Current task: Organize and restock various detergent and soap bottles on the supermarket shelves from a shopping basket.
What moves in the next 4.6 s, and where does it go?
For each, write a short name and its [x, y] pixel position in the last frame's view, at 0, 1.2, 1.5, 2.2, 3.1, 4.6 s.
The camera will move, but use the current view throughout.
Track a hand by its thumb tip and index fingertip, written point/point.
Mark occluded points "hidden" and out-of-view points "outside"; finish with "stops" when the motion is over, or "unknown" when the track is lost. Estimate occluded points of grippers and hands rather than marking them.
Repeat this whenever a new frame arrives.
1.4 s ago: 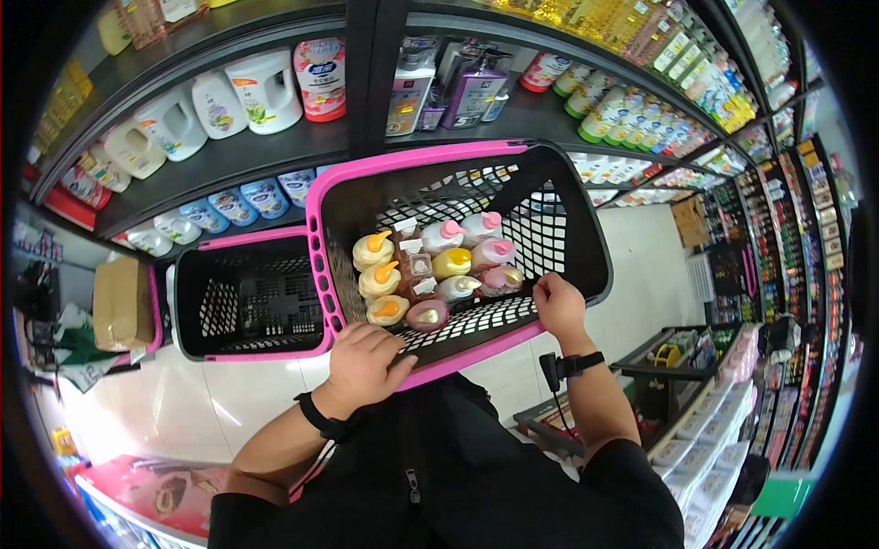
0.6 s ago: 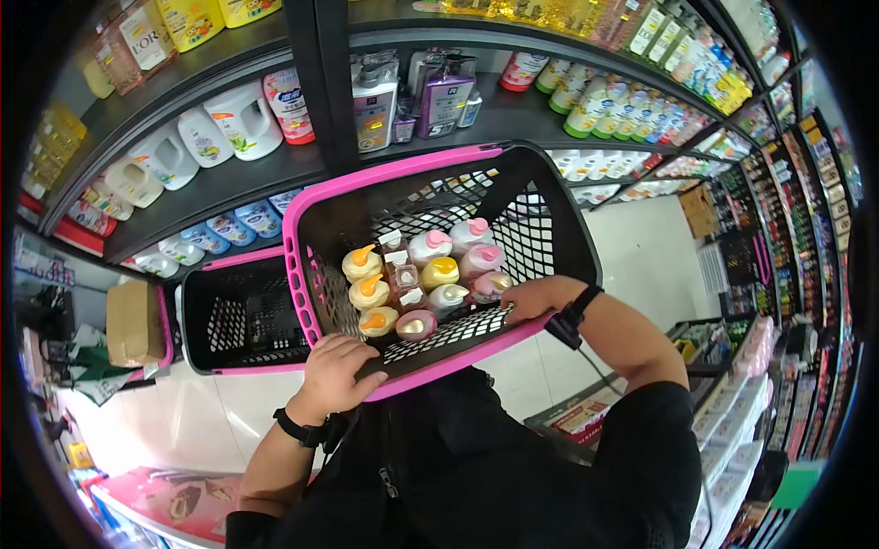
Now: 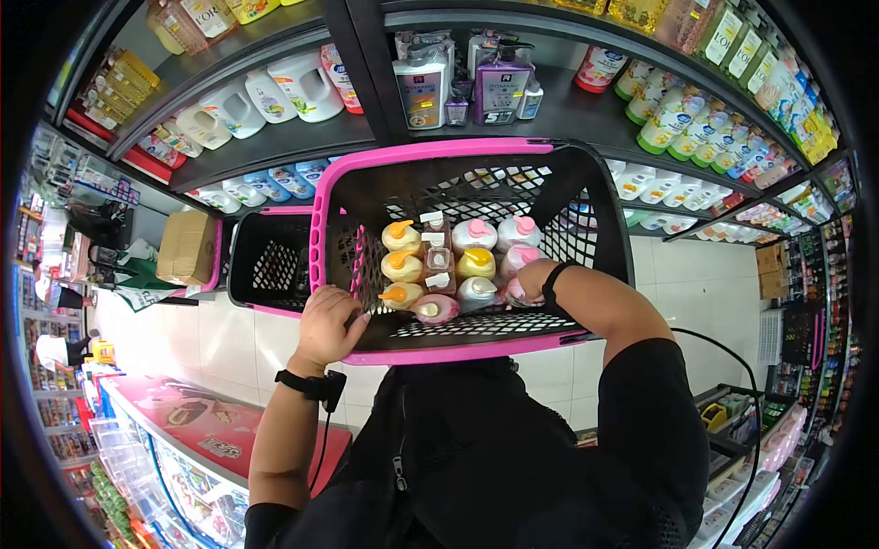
pink floral bottle with gold pump: [519, 292] [470, 303] [390, 301] [200, 225] [304, 92] [339, 89]
left hand: [365, 318]/[358, 308] [468, 348]/[465, 257] [406, 341]/[399, 251] [232, 287]/[231, 194] [319, 120]/[310, 92] [350, 134]/[345, 110]
right hand: [534, 301]/[530, 294] [507, 285]/[526, 240] [444, 286]/[418, 171] [215, 280]/[239, 176] [369, 339]/[374, 334] [370, 342]/[375, 339]

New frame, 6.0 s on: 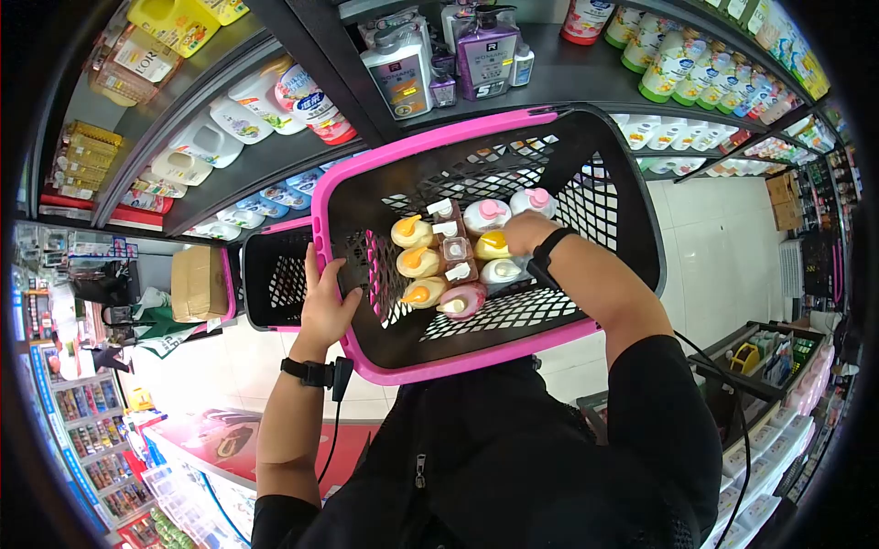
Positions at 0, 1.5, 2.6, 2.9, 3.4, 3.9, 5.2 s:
white bottle with white pump: [503, 272] [465, 274] [240, 161] [263, 131] [283, 129] [274, 130] [273, 131]
yellow pump bottle: [493, 244] [493, 244] [493, 244] [493, 244] [493, 244] [493, 244] [473, 273]
left hand: [355, 292]/[342, 260] [374, 306]/[352, 252] [243, 188]/[231, 156] [262, 154]/[254, 126] [280, 162]/[279, 136] [278, 164]/[256, 150] [418, 326]/[395, 270]
right hand: [517, 244]/[518, 238] [501, 273]/[501, 246] [329, 322]/[317, 282] [361, 352]/[368, 325] [318, 294]/[314, 267] [430, 306]/[434, 281] [497, 269]/[501, 245]

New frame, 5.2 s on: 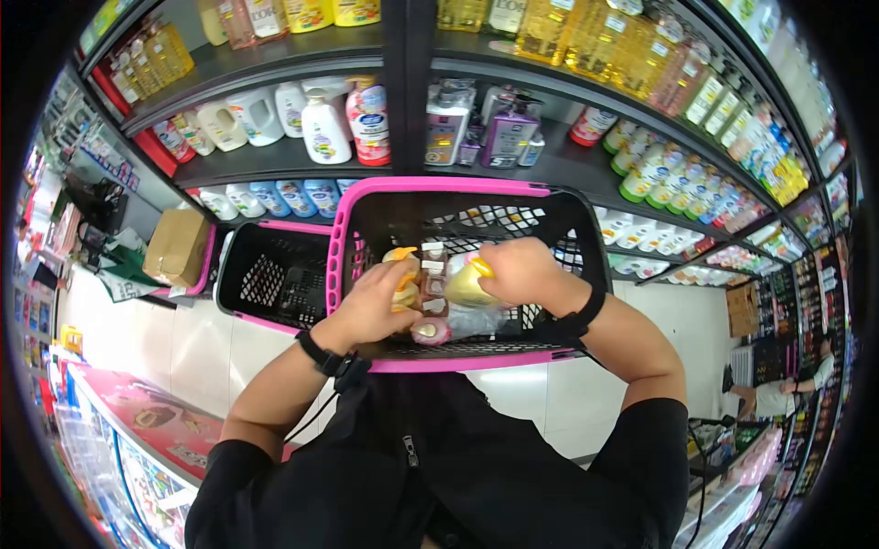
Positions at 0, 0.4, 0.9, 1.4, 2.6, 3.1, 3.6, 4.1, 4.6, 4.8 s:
yellow pump bottle: [470, 280] [450, 287] [338, 260] [247, 193] [285, 129] stops
left hand: [415, 313]/[413, 260] [449, 322]/[455, 268] [340, 305]/[341, 242] [245, 224]/[250, 182] [282, 144]/[286, 126] [261, 239]/[267, 232] [278, 295]/[281, 275] [248, 315]/[252, 301] [277, 324]/[280, 310] [307, 328]/[311, 308]
right hand: [488, 281]/[495, 266] [470, 247]/[485, 221] [338, 288]/[352, 223] [246, 216]/[262, 180] [390, 309]/[418, 290] [448, 274]/[462, 261] [478, 273]/[485, 256] [472, 266]/[482, 257] [495, 270]/[499, 266] [519, 285]/[526, 280]

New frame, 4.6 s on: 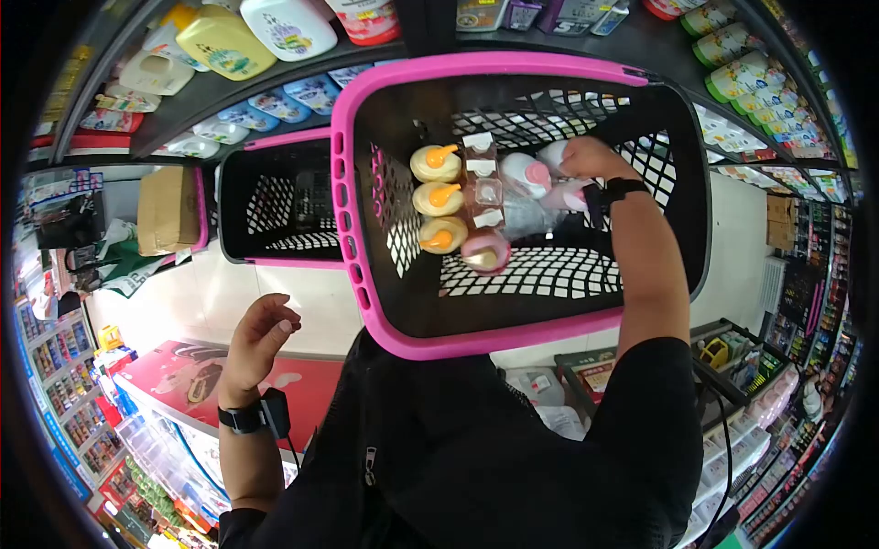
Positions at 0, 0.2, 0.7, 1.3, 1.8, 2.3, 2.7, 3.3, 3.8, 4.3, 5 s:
pale pink pump bottle: [566, 196] [566, 196] [570, 192] [572, 193] [575, 193] [582, 200] [580, 197] [565, 198] [563, 210] [490, 427] [77, 215]
left hand: [290, 325]/[288, 299] [331, 323]/[329, 290] [375, 303]/[372, 269] [374, 303]/[371, 272] [375, 303]/[370, 274] [373, 303]/[369, 273] [372, 303]/[369, 273] [373, 309]/[368, 276] [370, 314]/[366, 270] [447, 361]/[451, 281] [146, 215]/[132, 164]
right hand: [564, 172]/[567, 164] [597, 195]/[602, 185] [579, 199]/[591, 187] [576, 198]/[592, 191] [584, 202]/[595, 193] [600, 201]/[608, 208] [594, 197]/[601, 199] [580, 203]/[591, 181] [586, 211]/[593, 191] [590, 438]/[647, 440] [142, 226]/[136, 154]

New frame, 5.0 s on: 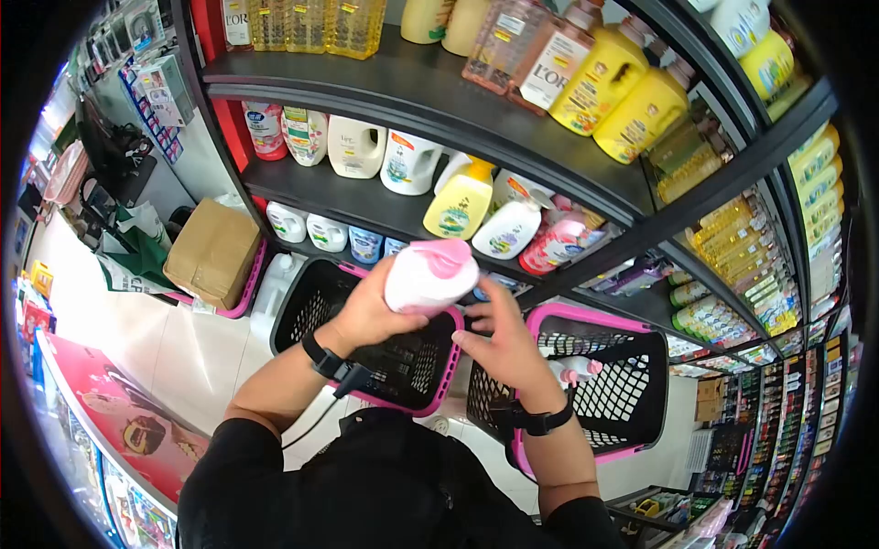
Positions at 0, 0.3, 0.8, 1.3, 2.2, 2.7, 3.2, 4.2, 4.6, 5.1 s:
pale pink pump bottle: [430, 277] [400, 211] [397, 172] [399, 183] [406, 176] stops
white bottle with pink pump: [582, 368] [582, 368] [582, 368] [582, 368] [582, 368] [582, 368] [582, 368] [578, 367] [593, 378] [672, 399]
left hand: [425, 320]/[417, 260] [390, 251]/[390, 205] [394, 209]/[397, 170] [387, 224]/[390, 193] [394, 216]/[399, 188] [391, 218]/[390, 193] [353, 420]/[342, 415] [353, 532]/[346, 532] [376, 487]/[364, 480] [636, 421]/[656, 374]
right hand: [456, 337]/[479, 278] [404, 272]/[426, 236] [390, 197]/[409, 173] [403, 273]/[409, 264] [486, 394]/[487, 385] [494, 417]/[498, 406] [563, 435]/[563, 416] [583, 371]/[593, 358] [602, 377]/[607, 368] [696, 395]/[701, 384]

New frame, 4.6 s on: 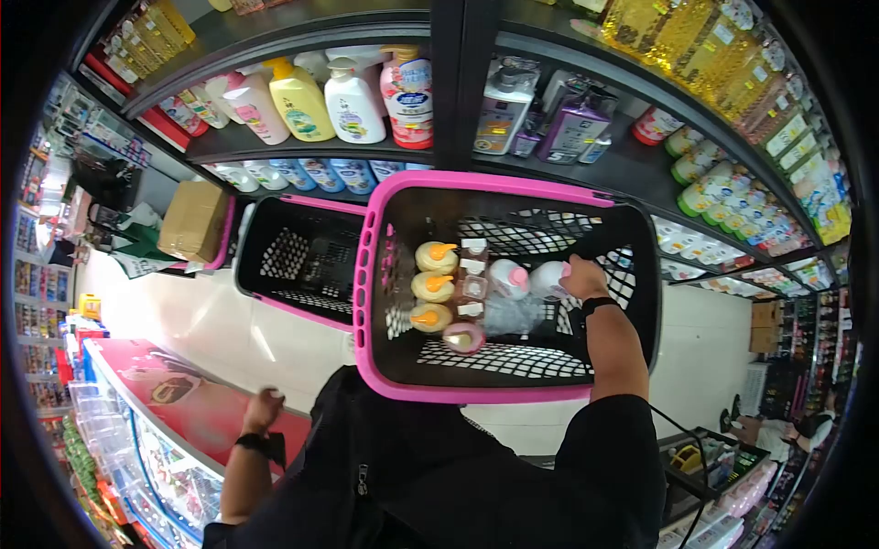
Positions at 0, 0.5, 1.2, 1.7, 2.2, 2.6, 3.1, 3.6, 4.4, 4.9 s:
white bottle with pink pump: [552, 280] [544, 296] [227, 225] [197, 173] [194, 162] [201, 142] [215, 124] [225, 120] stops
white bottle with pink pump: [510, 279] hidden hidden hidden hidden hidden hidden hidden [478, 265] [505, 273]
left hand: [283, 397]/[279, 391] [451, 331]/[473, 237] [213, 272]/[262, 207] [175, 202]/[196, 167] [183, 194]/[192, 160] [193, 172]/[195, 138] [215, 151]/[217, 120] [221, 142]/[224, 115] [266, 336]/[262, 337] [252, 383]/[247, 377]
right hand: [566, 279]/[574, 266] [611, 294]/[633, 272] [219, 155]/[254, 140] [196, 216]/[217, 166] [195, 193]/[205, 154] [202, 168]/[216, 137] [212, 143]/[224, 116] [268, 243]/[285, 216] [466, 251]/[477, 245] [511, 279]/[524, 265]

